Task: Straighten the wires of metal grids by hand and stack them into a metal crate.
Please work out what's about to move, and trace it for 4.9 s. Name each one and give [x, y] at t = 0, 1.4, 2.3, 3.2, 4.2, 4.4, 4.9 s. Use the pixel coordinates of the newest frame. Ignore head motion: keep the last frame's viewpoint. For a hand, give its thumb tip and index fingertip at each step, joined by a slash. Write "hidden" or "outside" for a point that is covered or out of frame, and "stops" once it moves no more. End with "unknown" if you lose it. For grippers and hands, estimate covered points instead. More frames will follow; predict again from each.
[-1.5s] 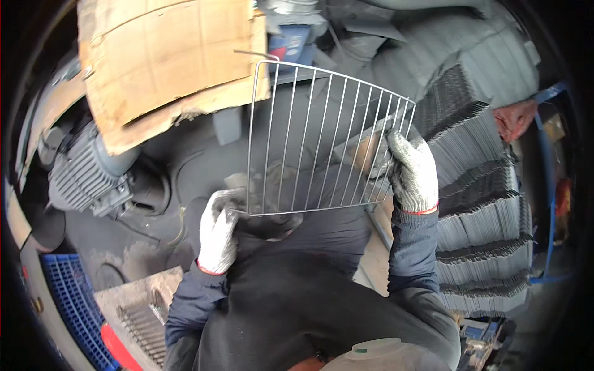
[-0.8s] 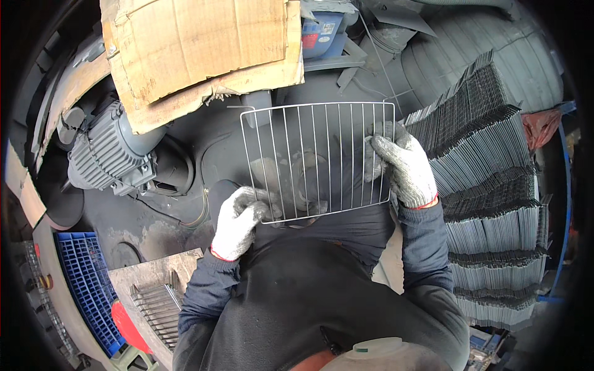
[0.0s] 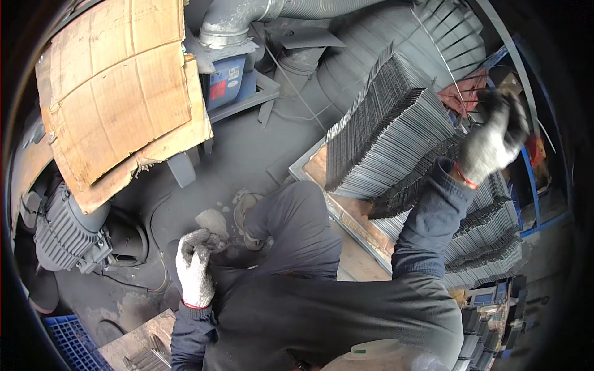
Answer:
metal wire grid: [476, 67] [408, 80] hidden hidden hidden hidden hidden
metal wire grid: [150, 361] [150, 361] outside [177, 263] [223, 210] stops
left hand: [201, 248]/[202, 233] outside outside [143, 276]/[117, 251] [189, 210]/[188, 214] [185, 215]/[183, 219] [185, 215]/[183, 218]
right hand: [501, 103]/[503, 94] [423, 87]/[426, 82] [437, 111]/[439, 92] [194, 245]/[191, 237] [238, 179]/[237, 179] [235, 183]/[232, 184] [234, 180]/[235, 185]

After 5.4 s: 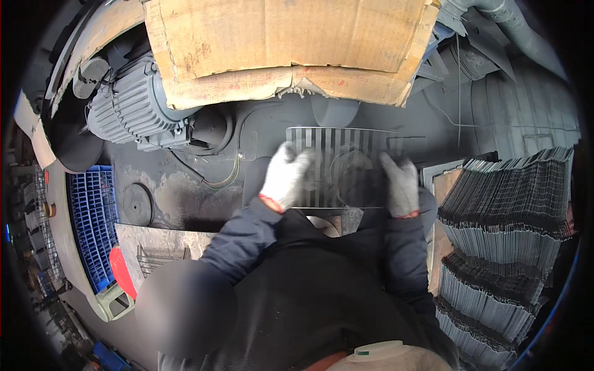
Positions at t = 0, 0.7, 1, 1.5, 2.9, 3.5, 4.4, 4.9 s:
metal wire grid: [342, 169] [294, 169] [362, 172] [360, 172] [329, 187] [306, 167] [320, 168] [322, 167]
left hand: [306, 152]/[302, 154] [263, 151]/[261, 154] [324, 149]/[325, 148] [325, 148]/[323, 150] [295, 183]/[283, 177] [282, 157]/[277, 157] [287, 155]/[283, 156] [293, 153]/[288, 154]
right hand: [379, 155]/[375, 152] [340, 148]/[336, 153] [402, 157]/[394, 153] [399, 157]/[394, 149] [398, 181]/[404, 167] [348, 159]/[347, 154] [356, 159]/[356, 158] [359, 158]/[359, 161]

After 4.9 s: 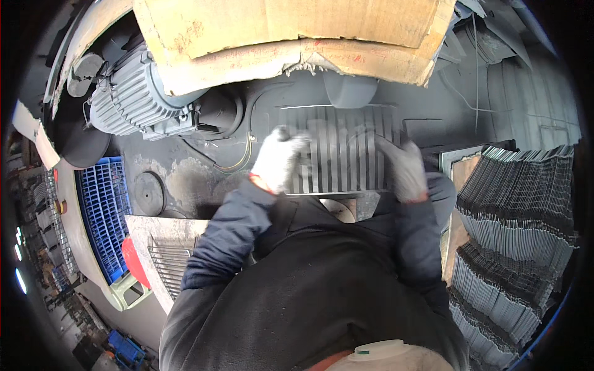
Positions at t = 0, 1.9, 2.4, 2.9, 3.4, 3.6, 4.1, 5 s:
metal wire grid: [338, 150] [322, 155] [305, 150] [322, 188] [363, 212] [357, 210] [363, 171] [324, 153]
left hand: [307, 136]/[302, 136] [282, 147]/[288, 143] [270, 142]/[273, 146] [277, 197]/[272, 189] [311, 243]/[313, 226] [301, 235]/[305, 218] [312, 170]/[306, 161] [286, 152]/[285, 145]
right hand: [378, 142]/[377, 144] [372, 147]/[367, 142] [353, 140]/[350, 138] [373, 181]/[378, 158] [398, 203]/[431, 160] [393, 203]/[422, 164] [403, 177]/[412, 166] [368, 132]/[369, 126]

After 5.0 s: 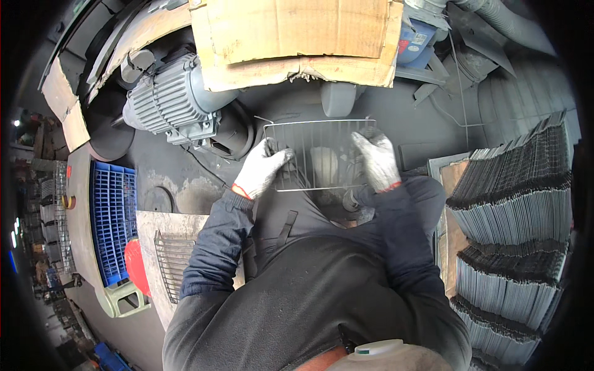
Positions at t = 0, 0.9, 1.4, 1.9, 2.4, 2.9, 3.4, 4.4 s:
metal wire grid: [320, 155] [355, 164] [382, 159] [346, 178] [353, 185] [349, 170] [344, 160] [446, 142]
left hand: [289, 153]/[288, 149] [299, 171]/[300, 167] [347, 213]/[340, 188] [323, 179]/[312, 167] [296, 198]/[281, 189] [307, 176]/[292, 177] [318, 157]/[313, 157] [350, 152]/[343, 139]
right hand: [356, 136]/[356, 132] [428, 186]/[418, 169] [413, 177]/[416, 164] [386, 186]/[398, 162] [405, 188]/[414, 164] [390, 167]/[394, 156] [378, 151]/[377, 149] [509, 164]/[510, 160]

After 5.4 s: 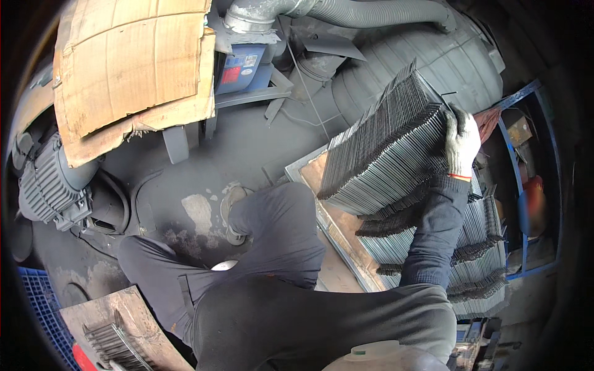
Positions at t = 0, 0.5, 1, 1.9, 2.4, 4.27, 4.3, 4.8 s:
metal wire grid: [116, 348] [122, 355] [110, 328] [185, 197] [189, 197] [174, 197] [195, 175] [201, 206]
left hand: [99, 348]/[94, 347] [99, 361]/[97, 361] [91, 324]/[82, 318] [157, 194]/[159, 195] [158, 195]/[160, 196] [145, 215]/[124, 200] [142, 213]/[117, 200] [158, 215]/[154, 211]
right hand: [450, 113]/[452, 105] [459, 138]/[467, 129] [160, 268]/[155, 220] [211, 174]/[211, 172] [213, 175]/[213, 169] [197, 211]/[198, 198] [210, 197]/[211, 185] [246, 184]/[252, 168]

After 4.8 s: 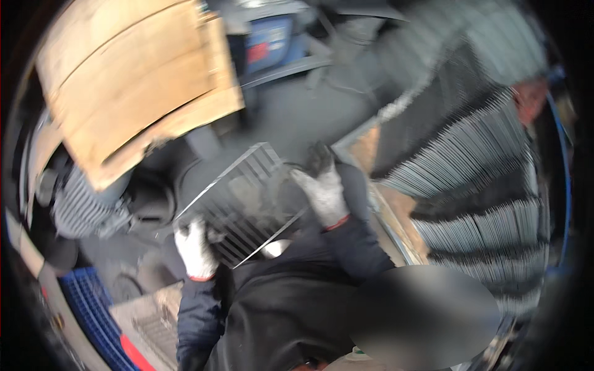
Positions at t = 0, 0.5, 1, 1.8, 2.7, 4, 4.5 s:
metal wire grid: [243, 204] [235, 189] [232, 189] [259, 179] [218, 211] hidden [494, 69]
left hand: [198, 216]/[195, 211] [205, 187]/[204, 194] [200, 189]/[201, 193] [226, 171]/[227, 175] [186, 233]/[178, 227] [134, 332]/[124, 328] [166, 356]/[162, 357]
right hand: [291, 174]/[298, 155] [258, 161]/[256, 156] [254, 166]/[252, 162] [286, 146]/[282, 149] [258, 190]/[255, 178] unknown

